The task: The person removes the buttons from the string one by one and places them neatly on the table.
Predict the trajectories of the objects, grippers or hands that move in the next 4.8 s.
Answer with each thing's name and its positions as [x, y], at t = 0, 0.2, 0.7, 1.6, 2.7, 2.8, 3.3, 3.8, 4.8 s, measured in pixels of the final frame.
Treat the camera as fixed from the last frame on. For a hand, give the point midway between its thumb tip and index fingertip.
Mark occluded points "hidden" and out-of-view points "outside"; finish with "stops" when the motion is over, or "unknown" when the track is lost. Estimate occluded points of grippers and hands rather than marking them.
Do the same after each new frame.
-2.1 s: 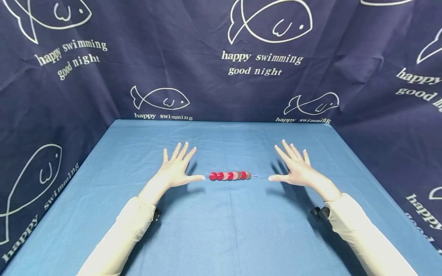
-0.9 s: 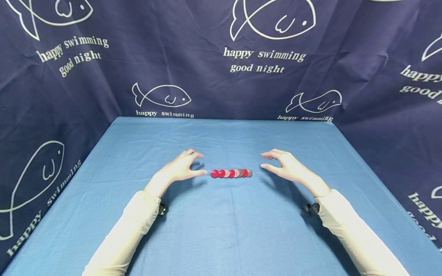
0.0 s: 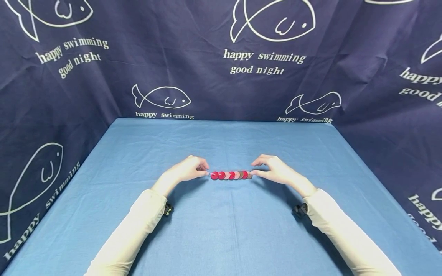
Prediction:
right hand: [256, 170] [255, 170] [253, 172] [253, 177] [252, 177] [252, 177] [251, 178] [251, 177] [255, 176]

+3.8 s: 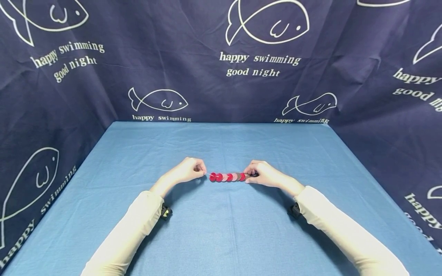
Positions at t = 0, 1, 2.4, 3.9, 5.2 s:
brown button: [248, 176] [249, 176] [254, 175] [256, 175] [259, 175]
right hand: [249, 179] [252, 177] [257, 177] [259, 177] [262, 178]

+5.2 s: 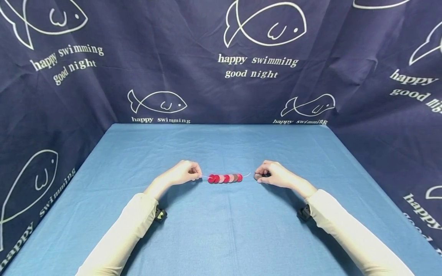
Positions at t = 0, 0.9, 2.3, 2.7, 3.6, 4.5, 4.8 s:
right hand: [261, 179] [261, 177] [251, 172] [246, 172] [240, 175] [240, 180] [240, 180]

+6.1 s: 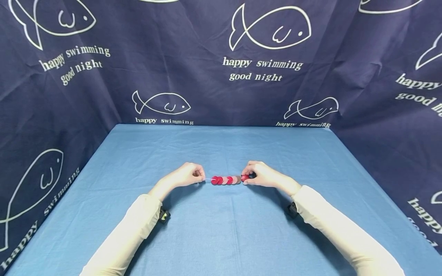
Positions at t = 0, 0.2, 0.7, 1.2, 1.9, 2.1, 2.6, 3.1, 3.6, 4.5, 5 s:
red button: [245, 178] [246, 177] [249, 177] [251, 177] [254, 177] [256, 177] [257, 177] [259, 177] [261, 177] [266, 176] [269, 176]
right hand: [248, 180] [249, 180] [252, 179] [254, 179] [257, 178] [258, 177] [260, 177] [261, 177] [263, 177] [270, 177] [273, 177]

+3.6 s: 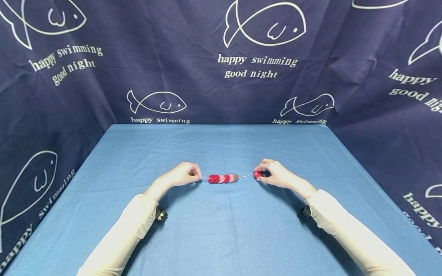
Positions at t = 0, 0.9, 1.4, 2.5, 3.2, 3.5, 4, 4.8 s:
right hand: [260, 175] [266, 175] [269, 174] [270, 178] [269, 177] [269, 175] [266, 169] [253, 168]

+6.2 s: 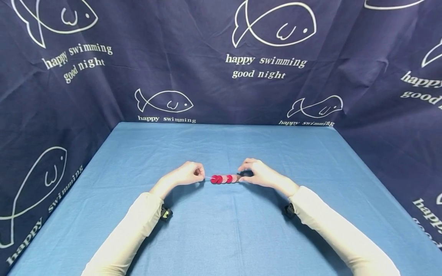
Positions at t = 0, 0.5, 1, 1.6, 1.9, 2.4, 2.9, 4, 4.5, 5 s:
brown button: [239, 178] [239, 177] [238, 178] [239, 179] [239, 179] [239, 178] [240, 177] [248, 175] [251, 175] [254, 175]
right hand: [243, 177] [241, 180] [240, 181] [240, 183] [240, 182] [242, 181] [244, 179] [251, 177] [254, 177] [256, 177]

